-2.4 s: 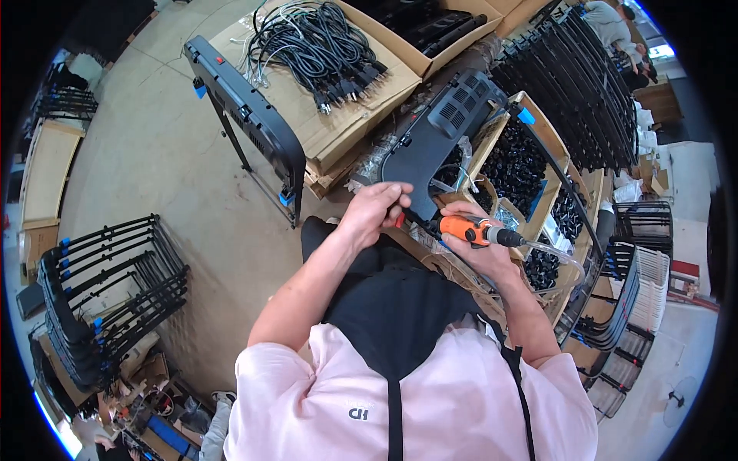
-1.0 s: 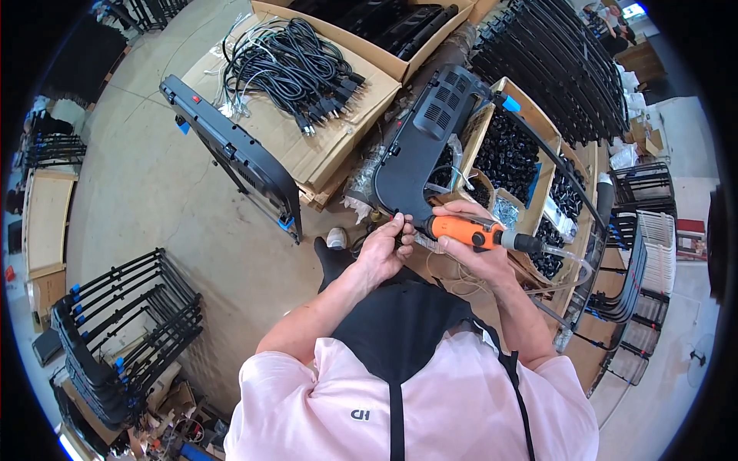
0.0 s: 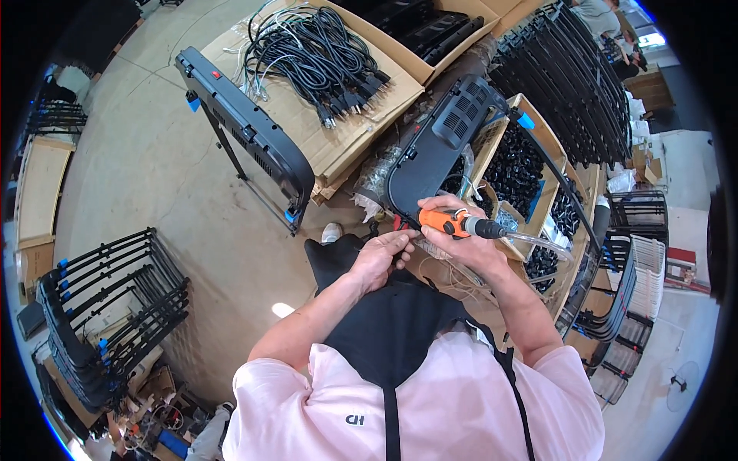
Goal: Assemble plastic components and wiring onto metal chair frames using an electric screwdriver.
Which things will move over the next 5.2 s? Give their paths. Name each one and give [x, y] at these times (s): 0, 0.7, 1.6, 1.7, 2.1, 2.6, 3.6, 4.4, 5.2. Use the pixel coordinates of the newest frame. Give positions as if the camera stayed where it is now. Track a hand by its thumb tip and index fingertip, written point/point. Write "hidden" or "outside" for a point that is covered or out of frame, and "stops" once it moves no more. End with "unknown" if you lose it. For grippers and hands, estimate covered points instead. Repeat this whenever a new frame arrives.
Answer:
orange powered screwdriver: [454, 224] [472, 222] [460, 172] [452, 170] [445, 173] [488, 182] [554, 174] [546, 102] [533, 95]
handful of small black screws: hidden [396, 233] [406, 223] [403, 222] [400, 216] [395, 208] [479, 165] [497, 157] [497, 148]
left hand: [404, 236]/[415, 237] [396, 207]/[405, 215] [407, 201]/[421, 209] [408, 203]/[421, 210] [407, 203]/[419, 212] [405, 185]/[416, 193] [479, 143]/[487, 151] [500, 143]/[506, 150] [500, 134]/[505, 140]
right hand: [428, 231]/[428, 209] [442, 232]/[449, 196] [429, 176]/[439, 149] [425, 176]/[432, 149] [417, 179]/[420, 157] [457, 185]/[472, 154] [538, 170]/[544, 150] [531, 102]/[534, 90] [521, 102]/[522, 91]

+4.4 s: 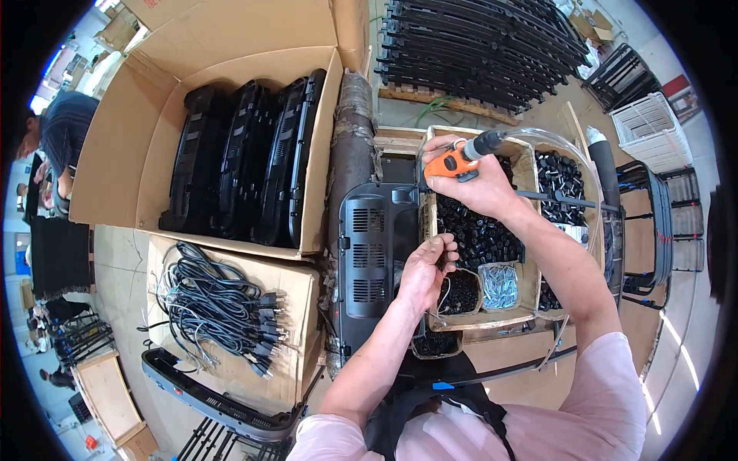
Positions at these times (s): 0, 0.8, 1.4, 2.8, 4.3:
orange powered screwdriver: [457, 160] [436, 158] [497, 181] [507, 190] [405, 149]
handful of small black screws: [442, 258] [436, 245] [426, 230] hidden [413, 250]
left hand: [436, 238]/[449, 237] [430, 225]/[441, 224] [413, 207]/[426, 206] [419, 209]/[428, 213] [398, 226]/[410, 231]
right hand: [435, 184]/[430, 154] [424, 188]/[417, 162] [464, 200]/[464, 160] [479, 205]/[478, 169] [384, 178]/[382, 154]

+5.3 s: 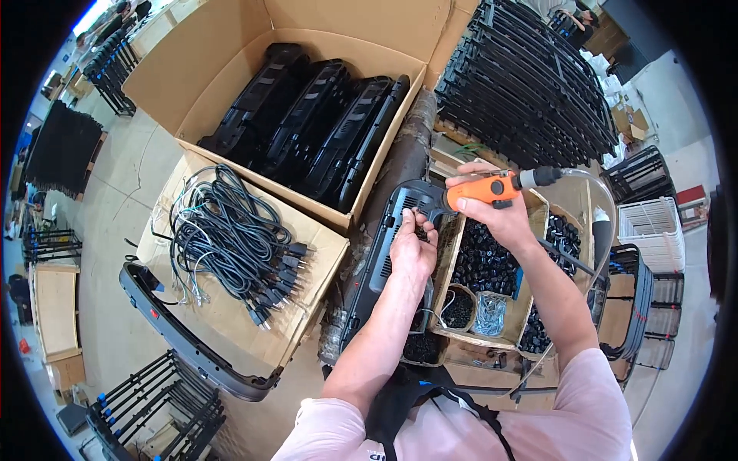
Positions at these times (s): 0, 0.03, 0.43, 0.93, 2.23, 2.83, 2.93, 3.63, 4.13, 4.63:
orange powered screwdriver: [487, 190] [486, 191] [485, 197] [452, 183] [524, 289] [553, 378] [557, 380] [529, 421] [474, 380] [465, 345]
handful of small black screws: [421, 232] [421, 232] [420, 231] [425, 249] [405, 336] hidden hidden hidden hidden hidden
left hand: [405, 209]/[416, 210] [403, 209]/[414, 210] [405, 208]/[415, 208] [409, 230]/[426, 230] [405, 317]/[417, 321] [443, 337]/[441, 341] [436, 331]/[432, 333] [453, 392]/[456, 383] [396, 402]/[395, 395] [386, 377]/[388, 370]
right hand: [460, 203]/[462, 170] [460, 205]/[462, 172] [457, 210]/[459, 176] [425, 198]/[430, 167] [495, 290]/[511, 257] [541, 376]/[553, 351] [547, 379]/[557, 354] [526, 419]/[529, 400] [474, 369]/[471, 366] [465, 333]/[460, 332]

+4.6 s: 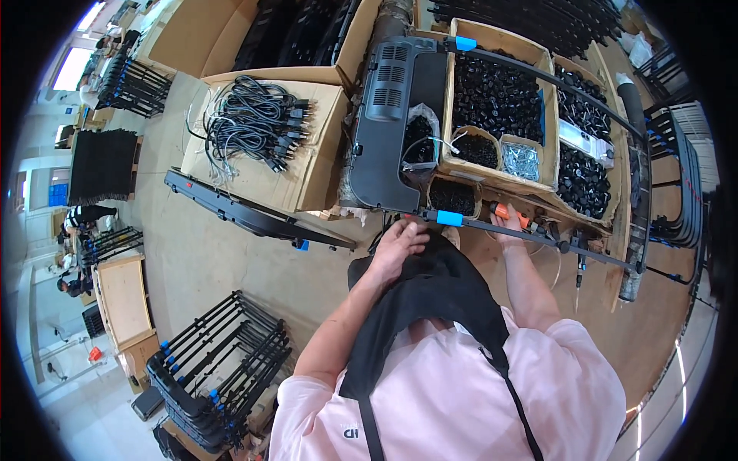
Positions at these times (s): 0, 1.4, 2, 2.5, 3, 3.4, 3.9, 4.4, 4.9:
metal frame with vented black plastic housing: [386, 115] [393, 115] [366, 111] [283, 72] [92, 238] [100, 291] [135, 265] [237, 242] [234, 227]
left hand: [412, 223]/[418, 222] [434, 200]/[438, 207] [438, 206]/[450, 204] [412, 235]/[425, 212] [156, 287]/[156, 276] [133, 283]/[136, 268] [156, 259]/[156, 251] [203, 227]/[200, 219] [216, 210]/[212, 200]
right hand: [510, 204]/[506, 206] [509, 50]/[519, 60] [608, 60]/[605, 54] unknown

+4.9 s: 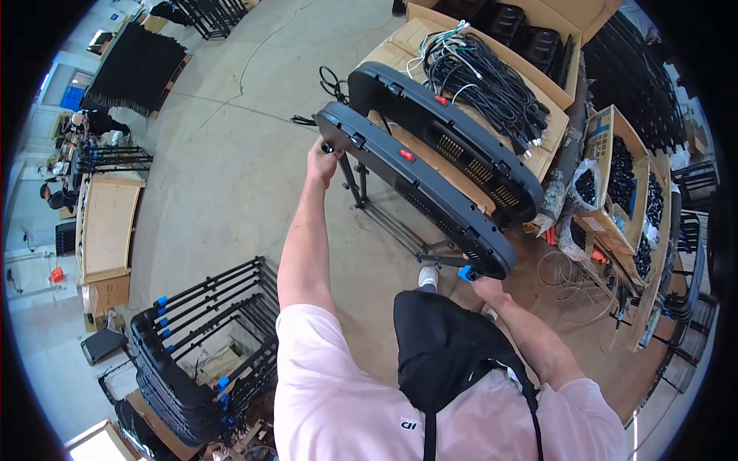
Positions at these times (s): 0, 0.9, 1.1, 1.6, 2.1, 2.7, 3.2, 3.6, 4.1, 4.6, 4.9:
metal frame with vented black plastic housing: [413, 184] [451, 173] stops
bare black metal frame with blue clips: hidden hidden hidden hidden [691, 317] [691, 317] [691, 321] [682, 363] [672, 387] [667, 343] [697, 261]
left hand: [340, 153]/[338, 138] [413, 325]/[406, 334] [416, 301]/[410, 300] [517, 288]/[511, 281] [533, 270]/[526, 266] [537, 288]/[528, 284] [589, 298]/[583, 291] [656, 346]/[653, 342] [655, 380]/[650, 383] [669, 360]/[663, 364] [675, 286]/[670, 285]
right hand: [465, 272]/[466, 260] [512, 321]/[513, 320] [518, 312]/[517, 310] [557, 342]/[554, 343] [579, 361]/[574, 362] [672, 348]/[671, 353] [676, 337]/[673, 342] [660, 365]/[655, 373] [581, 381]/[581, 368] [581, 361]/[581, 356] [629, 373]/[627, 368]

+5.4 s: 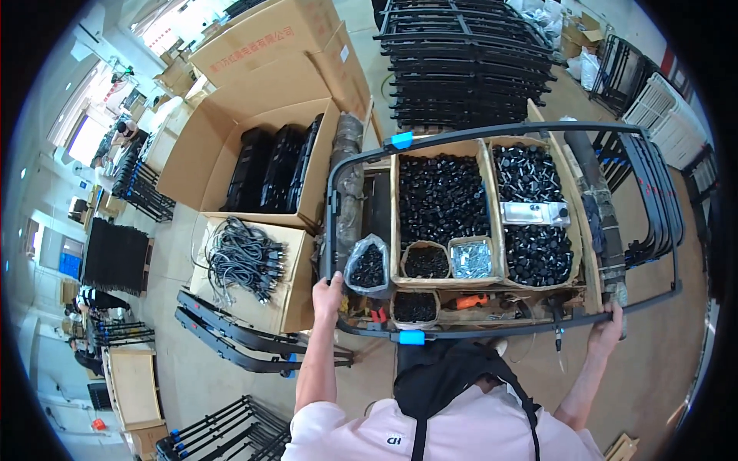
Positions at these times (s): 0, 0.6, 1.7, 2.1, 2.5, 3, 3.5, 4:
bare black metal frame with blue clips: [331, 236] [335, 224] [361, 237] stops
black pneumatic driver: [556, 311] hidden [575, 355] [637, 333] [635, 321] [631, 325] [630, 323] [636, 326]
left hand: [339, 273]/[343, 281] [317, 282]/[307, 277] [575, 279]/[574, 278] [658, 299]/[654, 301] [658, 295]/[654, 296] [652, 298]/[649, 300] [650, 299]/[646, 301] [659, 300]/[654, 303]
right hand: [620, 303]/[615, 308] [560, 313]/[557, 309] [576, 361]/[577, 357] [643, 329]/[640, 332] [642, 310]/[640, 314] [639, 313]/[638, 314] [632, 317]/[628, 324] [635, 317]/[632, 318]

